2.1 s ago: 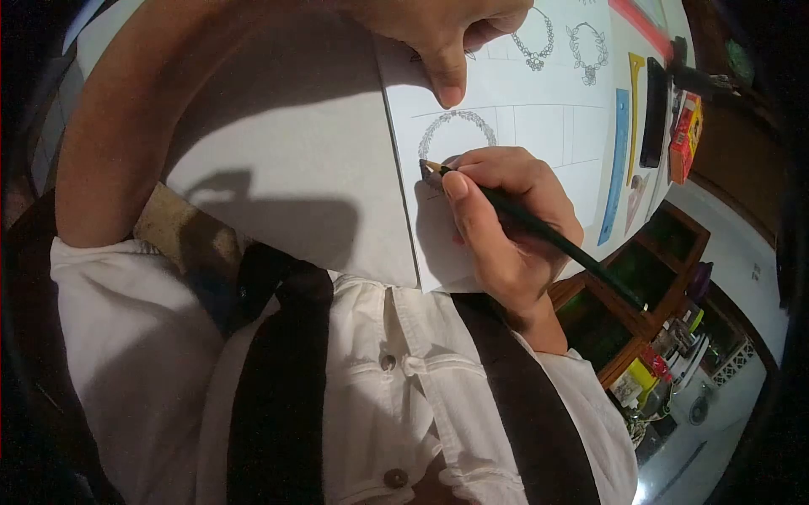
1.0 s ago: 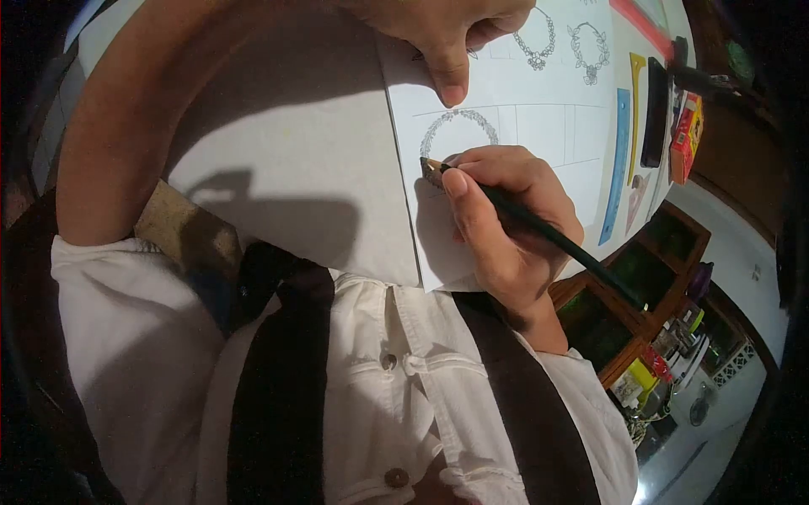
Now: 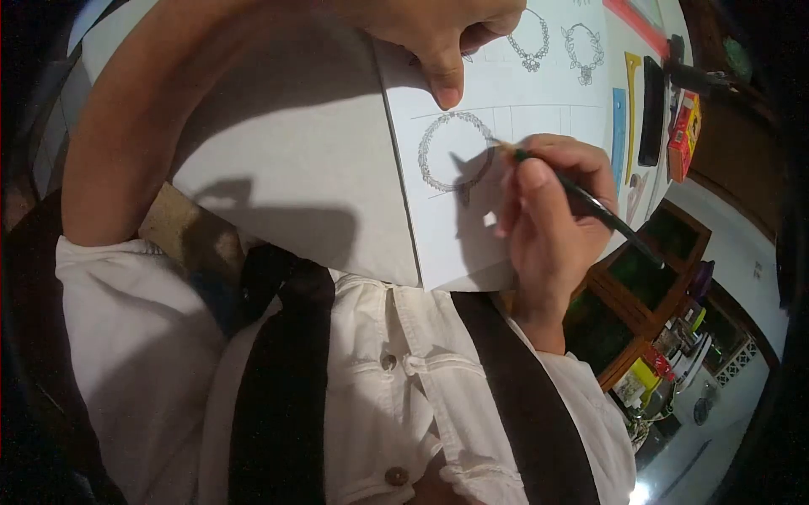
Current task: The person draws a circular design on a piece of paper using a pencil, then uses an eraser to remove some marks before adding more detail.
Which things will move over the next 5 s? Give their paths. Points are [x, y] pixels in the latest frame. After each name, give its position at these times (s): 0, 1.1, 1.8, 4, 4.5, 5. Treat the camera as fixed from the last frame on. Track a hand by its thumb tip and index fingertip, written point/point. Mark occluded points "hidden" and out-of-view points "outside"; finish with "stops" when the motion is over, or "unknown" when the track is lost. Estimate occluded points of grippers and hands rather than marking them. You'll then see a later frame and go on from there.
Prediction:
dark green pencil: [575, 192] [596, 214] [621, 168] [591, 160] [591, 156] [588, 164]
left hand: [463, 94]/[438, 44] [488, 69]/[475, 24] [516, 70]/[501, 23] [510, 78]/[482, 27] [511, 79]/[483, 28] unknown
right hand: [527, 161]/[538, 150] [554, 175]/[563, 167] [560, 159]/[566, 148] [495, 135]/[516, 143] [498, 140]/[515, 141] [492, 144]/[513, 146]

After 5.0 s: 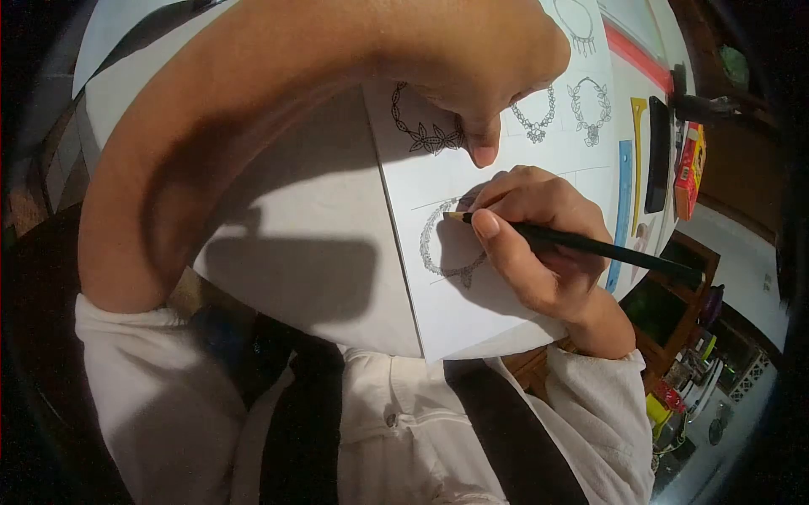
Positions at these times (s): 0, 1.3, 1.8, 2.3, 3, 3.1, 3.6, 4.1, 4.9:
dark green pencil: [571, 241] [565, 242] [568, 238] [568, 238] [563, 248] [563, 248] [561, 248] [558, 255] [560, 246]
right hand: [472, 225]/[493, 226] [463, 226]/[484, 226] [469, 227]/[488, 227] [469, 226]/[492, 231] [464, 234]/[489, 241] [460, 236]/[487, 240] [461, 234]/[484, 237] [460, 241]/[481, 238] [462, 235]/[486, 237]

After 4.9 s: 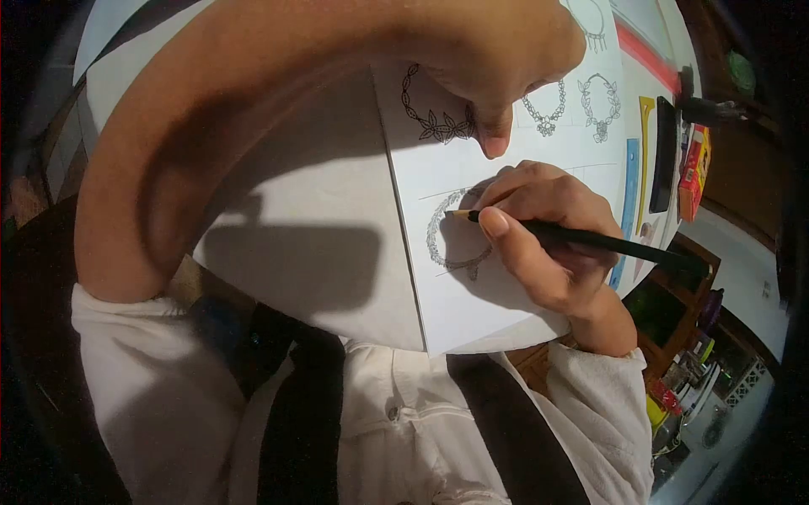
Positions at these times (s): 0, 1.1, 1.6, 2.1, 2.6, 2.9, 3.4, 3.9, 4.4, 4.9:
dark green pencil: [576, 236] [572, 249] [571, 251] [570, 250] [570, 251] [569, 249] [568, 253] [580, 228] [604, 235] [582, 234]
left hand: [513, 142]/[488, 82] [506, 149]/[482, 80] [498, 147]/[479, 80] [515, 143]/[488, 81] [507, 152]/[469, 89] stops
right hand: [477, 221]/[501, 225] [469, 233]/[489, 234] [468, 238]/[487, 238] [467, 240]/[490, 238] [470, 239]/[490, 240] [468, 237]/[489, 238] [467, 240]/[488, 241] [492, 225]/[506, 221] [542, 204]/[558, 186] [489, 206]/[499, 205]

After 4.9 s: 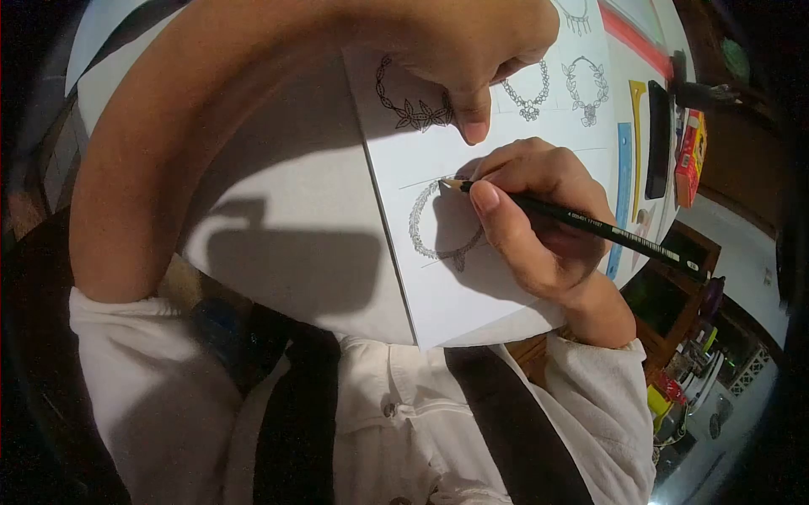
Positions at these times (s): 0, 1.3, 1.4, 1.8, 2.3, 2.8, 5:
dark green pencil: [574, 218] [574, 214] [574, 214] [572, 218] [564, 228] [563, 223] [557, 233]
left hand: [489, 131]/[468, 78] [491, 125]/[462, 75] [487, 125]/[456, 74] [470, 136]/[449, 75] [486, 133]/[459, 73] unknown
right hand: [475, 194]/[486, 193] [477, 192]/[488, 190] [475, 193]/[486, 192] [469, 198]/[486, 197] [464, 206]/[483, 209] [462, 203]/[483, 207] [456, 219]/[472, 220]

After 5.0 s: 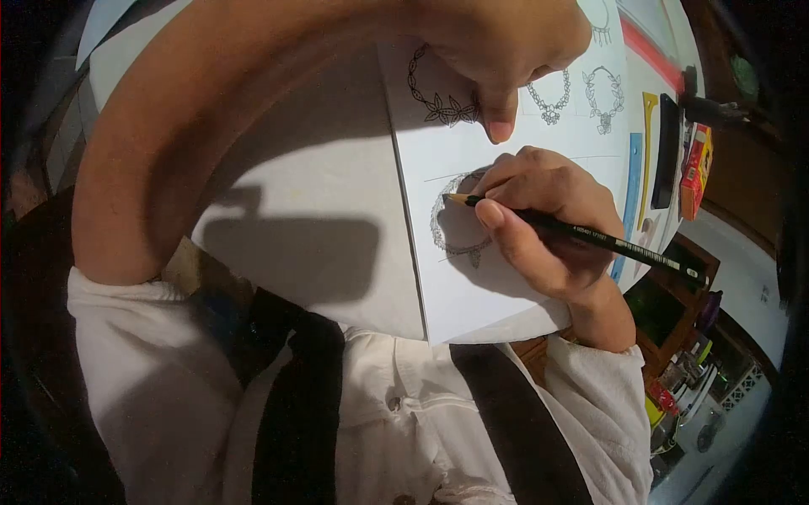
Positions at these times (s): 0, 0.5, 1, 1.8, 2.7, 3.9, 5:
dark green pencil: [575, 234] [573, 236] [573, 238] [656, 186] [634, 210] [625, 224] [630, 218]
right hand: [480, 215]/[495, 217] [477, 216]/[494, 215] [474, 219]/[492, 219] [614, 170]/[612, 161] [548, 197]/[556, 189] [535, 188]/[547, 193] [536, 185]/[551, 187]

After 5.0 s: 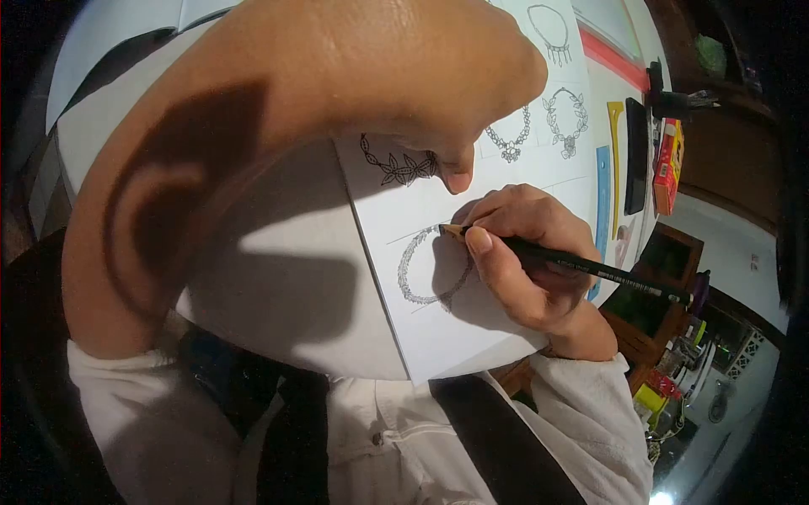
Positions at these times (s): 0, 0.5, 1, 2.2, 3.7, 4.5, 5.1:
left hand: [470, 167]/[478, 102] [464, 183]/[456, 113] [466, 191]/[460, 117] [454, 171]/[462, 105] [462, 193]/[466, 121] [462, 189]/[461, 116] [463, 190]/[459, 121]
right hand: [466, 240]/[482, 240] [470, 238]/[483, 234] [475, 237]/[485, 235] [470, 246]/[485, 246] [473, 245]/[486, 245] stops

